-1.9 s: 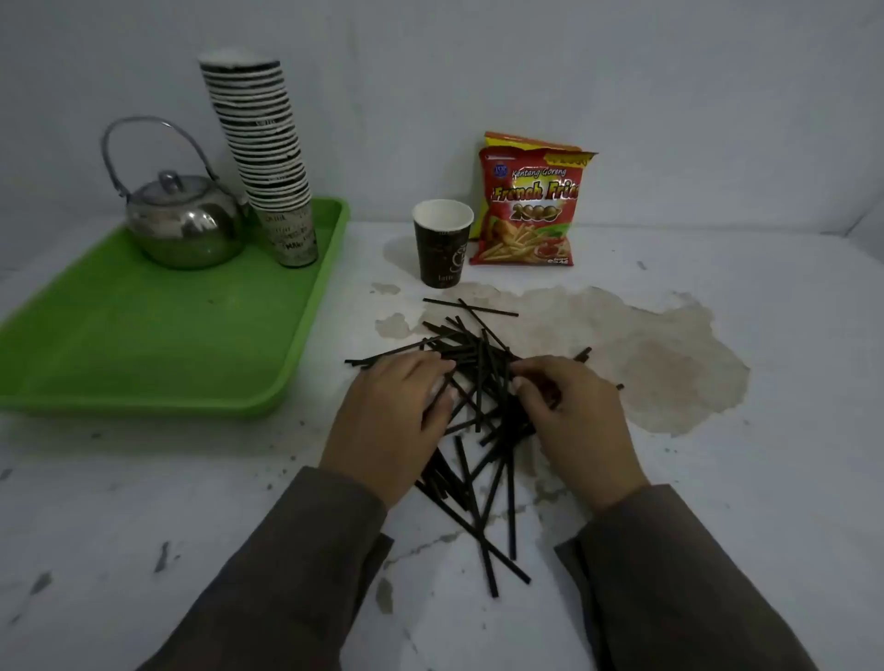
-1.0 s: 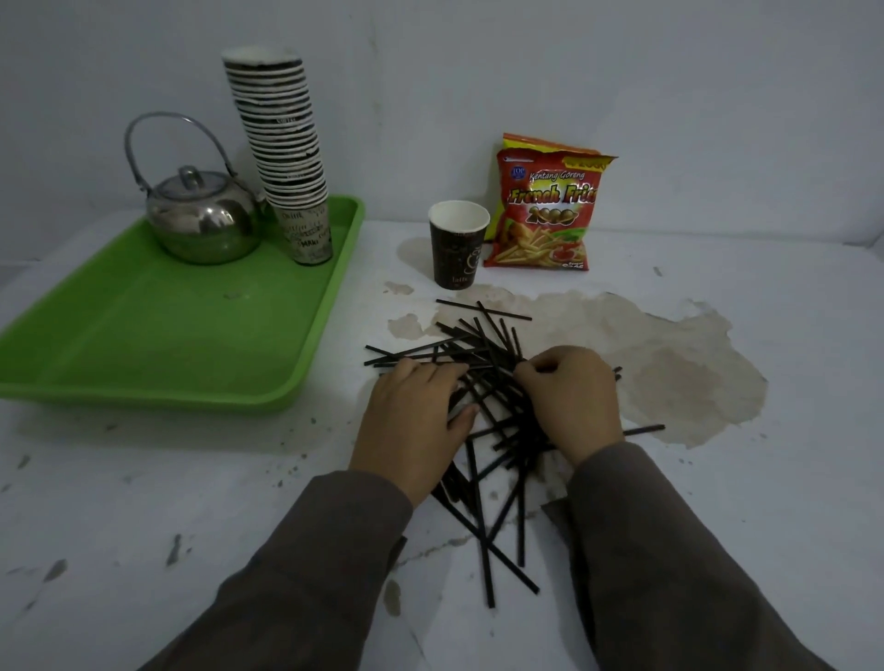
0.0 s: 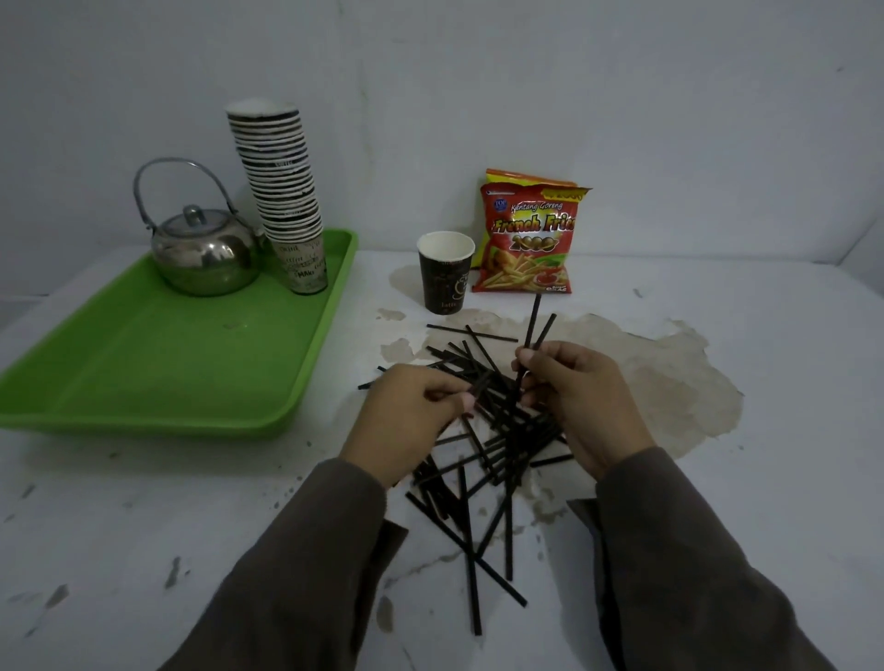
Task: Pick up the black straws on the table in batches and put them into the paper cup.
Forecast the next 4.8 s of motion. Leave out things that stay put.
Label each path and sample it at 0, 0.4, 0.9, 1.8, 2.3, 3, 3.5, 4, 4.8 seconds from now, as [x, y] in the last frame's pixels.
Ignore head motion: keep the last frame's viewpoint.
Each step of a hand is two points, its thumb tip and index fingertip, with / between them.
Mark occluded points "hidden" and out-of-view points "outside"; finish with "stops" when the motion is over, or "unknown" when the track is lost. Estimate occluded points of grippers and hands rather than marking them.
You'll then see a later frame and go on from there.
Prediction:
bunch of black straws: [526, 356] [483, 238] [459, 222] [471, 240] stops
bunch of black straws: [470, 394] [432, 195] [445, 228] [431, 239] stops
bunch of black straws: [470, 551] [470, 551] [470, 551] [470, 551] [473, 542] [567, 454] [576, 421] [572, 449] [568, 443]
bunch of black straws: hidden hidden hidden hidden hidden hidden [450, 441] [484, 398] [483, 399]
left hand: [470, 393]/[477, 385] [430, 187]/[434, 180] [452, 226]/[445, 225] [450, 443]/[466, 432] [428, 443]/[449, 437] [417, 404]/[419, 393] [474, 438]/[480, 443] [487, 418]/[489, 394] [505, 404]/[499, 358]
right hand: [521, 351]/[513, 362] [482, 235]/[481, 245] [456, 226]/[458, 231] [496, 451]/[481, 439] [442, 486]/[463, 497] [544, 415]/[540, 422] [566, 419]/[557, 413] [566, 450]/[551, 438] [572, 444]/[559, 431]

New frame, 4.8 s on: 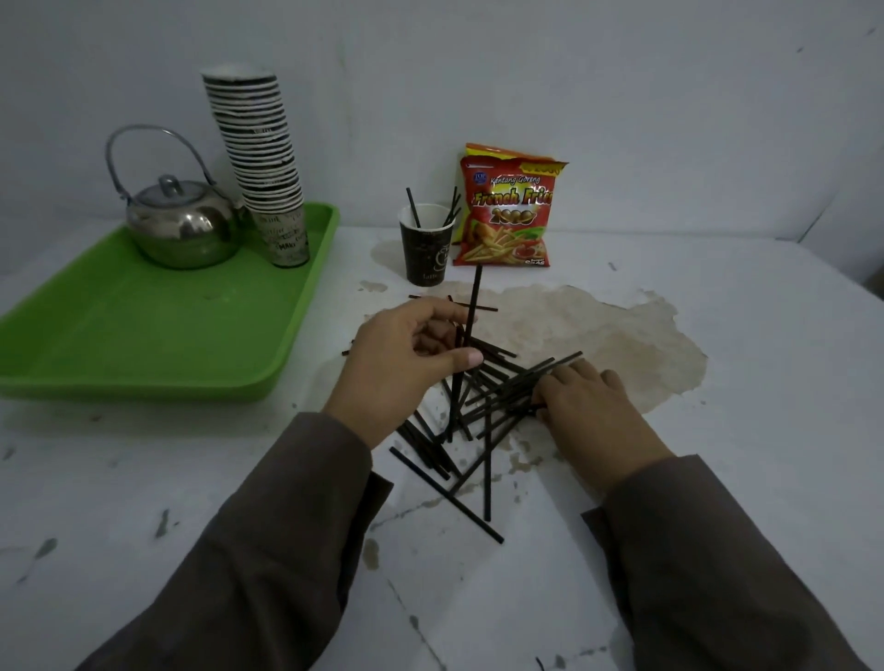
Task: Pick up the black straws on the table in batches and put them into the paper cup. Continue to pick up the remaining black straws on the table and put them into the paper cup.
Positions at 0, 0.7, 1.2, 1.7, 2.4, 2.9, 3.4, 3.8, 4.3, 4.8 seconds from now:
bunch of black straws: [544, 401] [519, 314] [490, 162] [442, 188] hidden hidden hidden hidden hidden hidden
bunch of black straws: [463, 354] [438, 279] [420, 138] [417, 169] [424, 211] hidden hidden hidden hidden hidden
bunch of black straws: hidden hidden hidden hidden hidden hidden [419, 437] [426, 441] [430, 414] [400, 238]
bunch of black straws: hidden hidden hidden hidden hidden hidden [505, 387] [501, 381] [487, 354] [488, 258]
left hand: [483, 357]/[478, 315] [458, 286]/[457, 265] [440, 147]/[427, 88] [427, 167]/[410, 91] [416, 214]/[420, 156] [409, 247]/[421, 212] [432, 441]/[449, 406] [438, 439]/[453, 421] [444, 407]/[457, 405] [412, 223]/[408, 196]
right hand: [548, 402]/[536, 391] [521, 308]/[512, 331] [504, 148]/[486, 144] [443, 181]/[444, 168] [450, 166]/[437, 150] [471, 257]/[464, 248] [459, 410]/[427, 393] [468, 417]/[446, 416] [486, 356]/[472, 345] [486, 228]/[501, 180]

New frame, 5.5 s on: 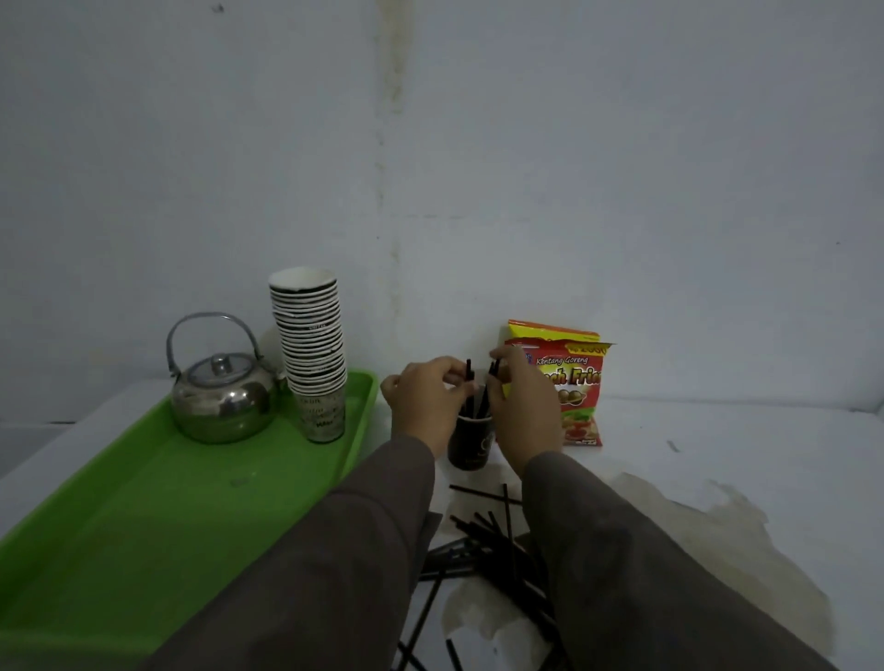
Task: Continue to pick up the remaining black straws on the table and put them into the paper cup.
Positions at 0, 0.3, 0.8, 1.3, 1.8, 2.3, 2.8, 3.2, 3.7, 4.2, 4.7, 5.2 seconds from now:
bunch of black straws: hidden hidden outside outside outside outside [467, 667] outside outside outside [488, 636] [470, 461]
bunch of black straws: hidden hidden outside outside outside outside outside outside outside outside outside [578, 507]
left hand: [476, 375]/[472, 370] [475, 370]/[473, 332] [477, 629]/[502, 616] outside outside outside outside outside outside outside [486, 654]/[499, 606] [472, 431]/[487, 421]
right hand: [489, 373]/[491, 354] [495, 363]/[491, 347] [562, 654]/[538, 642] outside outside outside outside outside outside outside outside/[625, 614] [562, 490]/[565, 465]

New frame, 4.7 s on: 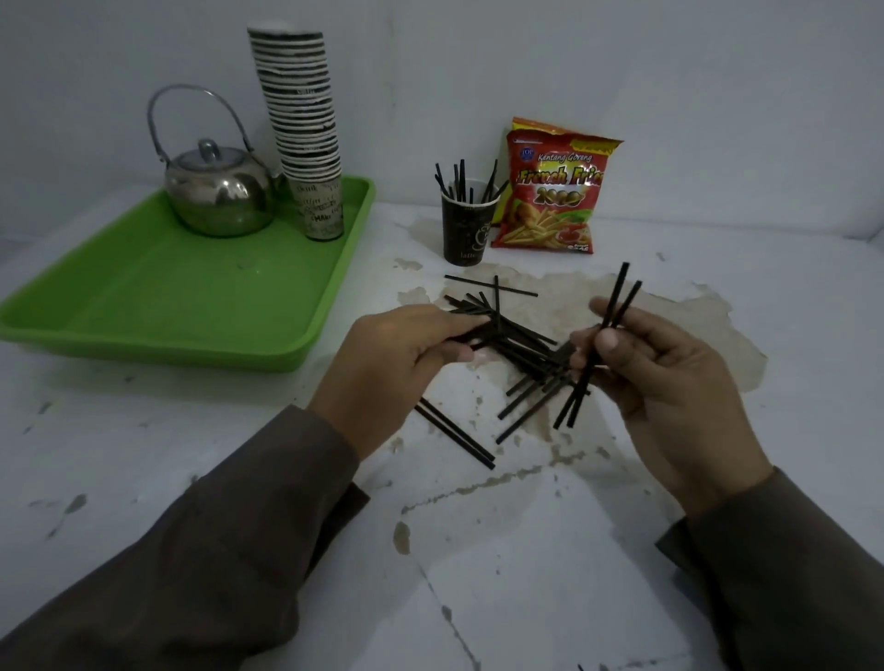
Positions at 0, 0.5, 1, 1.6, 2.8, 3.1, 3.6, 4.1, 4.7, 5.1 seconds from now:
bunch of black straws: [472, 332] [464, 182] [471, 109] [466, 181] hidden hidden hidden hidden hidden hidden
bunch of black straws: [598, 346] [562, 231] [511, 120] [483, 175] hidden hidden hidden hidden hidden hidden
bunch of black straws: [449, 430] [449, 430] hidden hidden [456, 439] [461, 434] [442, 412] [430, 334] [443, 147] [454, 145]
bunch of black straws: hidden [553, 377] hidden hidden [542, 391] [545, 372] [546, 372] [543, 344] [552, 159] [509, 127]
left hand: [470, 342]/[483, 309] [467, 156]/[482, 138] [476, 91]/[484, 56] [466, 166]/[466, 109] [487, 441]/[504, 427] [487, 440]/[491, 440] [494, 433]/[517, 421] [421, 298]/[423, 252] [416, 112]/[416, 84] [448, 108]/[457, 95]
right hand: [605, 337]/[591, 303] [549, 223]/[555, 200] [506, 120]/[534, 52] [495, 143]/[489, 126] [522, 423]/[502, 425] [540, 377]/[521, 379] [515, 397]/[498, 387] [544, 343]/[533, 339] [576, 134]/[607, 90] [518, 115]/[527, 74]

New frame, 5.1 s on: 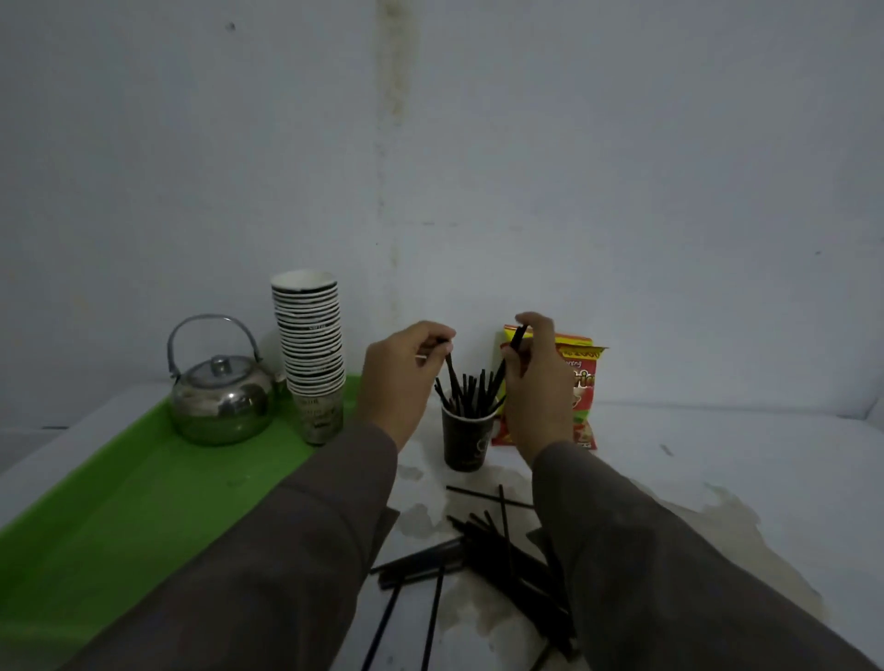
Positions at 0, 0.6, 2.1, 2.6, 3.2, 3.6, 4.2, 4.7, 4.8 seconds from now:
bunch of black straws: [423, 563] [423, 563] [418, 578] [430, 561] [432, 560] [431, 574] [448, 602] [453, 588] [459, 580]
bunch of black straws: hidden hidden [572, 619] [577, 621] [572, 624] [568, 610] [594, 623] [588, 639] [595, 640]
left hand: [446, 343]/[454, 334] [454, 372]/[459, 350] [405, 611]/[414, 576] [447, 574]/[469, 537] [469, 577]/[472, 550] [449, 591]/[466, 570] [450, 597]/[466, 586] [455, 587]/[469, 580] [458, 579]/[470, 568]
right hand: [511, 347]/[516, 317] [504, 367]/[495, 352] [549, 624]/[524, 594] [555, 617]/[530, 588] [533, 616]/[519, 583] [539, 609]/[523, 577] [604, 615]/[573, 599] [561, 640]/[536, 636] [565, 636]/[537, 627]

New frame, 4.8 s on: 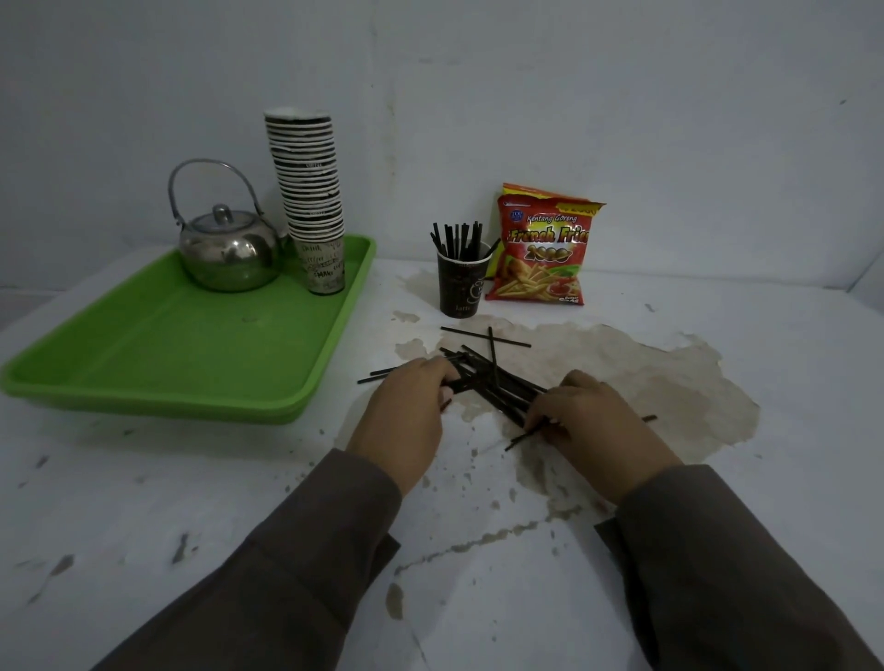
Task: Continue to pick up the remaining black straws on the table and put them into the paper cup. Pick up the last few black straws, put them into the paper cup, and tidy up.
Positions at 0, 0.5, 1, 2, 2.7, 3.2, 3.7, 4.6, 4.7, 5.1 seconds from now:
bunch of black straws: [449, 386] [456, 351] [441, 342] [452, 306] [459, 187] [458, 237] hidden hidden hidden hidden
bunch of black straws: [559, 422] [597, 335] [568, 355] [569, 313] [503, 194] [479, 222] hidden hidden hidden hidden
black straw: hidden hidden hidden [493, 445] [493, 445] [493, 445] [493, 445] [509, 454] [509, 451] [526, 420]
left hand: [447, 376]/[458, 371] [461, 351]/[478, 330] [446, 338]/[463, 326] [460, 301]/[470, 282] [464, 172]/[469, 164] [459, 235]/[456, 228] [453, 219]/[464, 205] [457, 403]/[445, 404] [451, 406]/[440, 405] [428, 397]/[431, 401]
right hand: [534, 420]/[512, 416] [593, 322]/[588, 320] [562, 344]/[561, 341] [572, 293]/[571, 283] [503, 176]/[504, 174] [480, 207]/[478, 164] [483, 212]/[473, 187] [491, 431]/[489, 421] [489, 430]/[486, 425] [511, 410]/[509, 409]

